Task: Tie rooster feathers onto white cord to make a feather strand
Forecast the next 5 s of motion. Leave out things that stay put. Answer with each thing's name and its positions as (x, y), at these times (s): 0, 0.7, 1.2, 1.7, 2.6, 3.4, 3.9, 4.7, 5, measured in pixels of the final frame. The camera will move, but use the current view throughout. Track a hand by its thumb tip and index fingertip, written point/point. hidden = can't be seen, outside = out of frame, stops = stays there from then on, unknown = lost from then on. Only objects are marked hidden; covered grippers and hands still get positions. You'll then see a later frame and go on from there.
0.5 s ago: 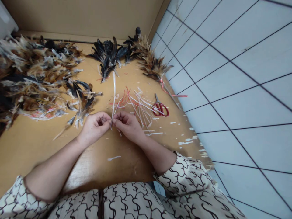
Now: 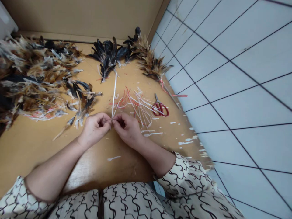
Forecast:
white cord strip: (114, 100) (116, 100) (109, 102) (117, 101) (107, 102) (123, 102) (116, 103) (110, 105) (111, 105)

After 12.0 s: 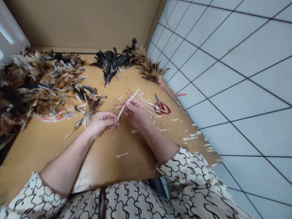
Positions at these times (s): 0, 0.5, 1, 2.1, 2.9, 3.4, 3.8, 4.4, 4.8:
white cord strip: (123, 109) (116, 110) (116, 113) (117, 113) (116, 111) (119, 112) (106, 109) (112, 111) (120, 112)
left hand: (121, 121)/(118, 121) (120, 117)/(116, 117) (118, 118)/(116, 118) (118, 119)/(115, 119) (119, 118)/(115, 117) (114, 116)/(112, 117) (104, 109)/(102, 109) (113, 114)/(109, 113) (123, 121)/(118, 120)
right hand: (124, 101)/(128, 105) (115, 112)/(117, 113) (114, 114)/(116, 117) (113, 116)/(118, 118) (114, 114)/(117, 117) (114, 117)/(118, 119) (145, 92)/(148, 95) (141, 105)/(143, 105) (115, 116)/(117, 116)

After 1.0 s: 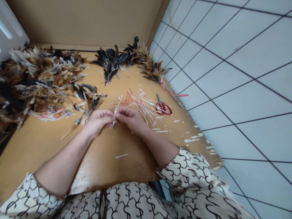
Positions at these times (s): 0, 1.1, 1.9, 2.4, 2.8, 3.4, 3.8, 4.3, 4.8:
white cord strip: (115, 113) (117, 113) (116, 111) (119, 111) (106, 109) (112, 110) (120, 112) (117, 111) (115, 112)
left hand: (118, 118)/(115, 118) (117, 119)/(115, 119) (119, 118)/(114, 117) (114, 116)/(111, 117) (103, 108)/(101, 108) (113, 114)/(109, 112) (123, 121)/(117, 120) (121, 117)/(116, 117) (120, 118)/(115, 116)
right hand: (114, 114)/(116, 117) (113, 115)/(118, 118) (113, 114)/(116, 117) (114, 117)/(118, 119) (147, 92)/(150, 95) (142, 105)/(144, 105) (115, 115)/(117, 116) (115, 116)/(118, 117) (115, 118)/(117, 119)

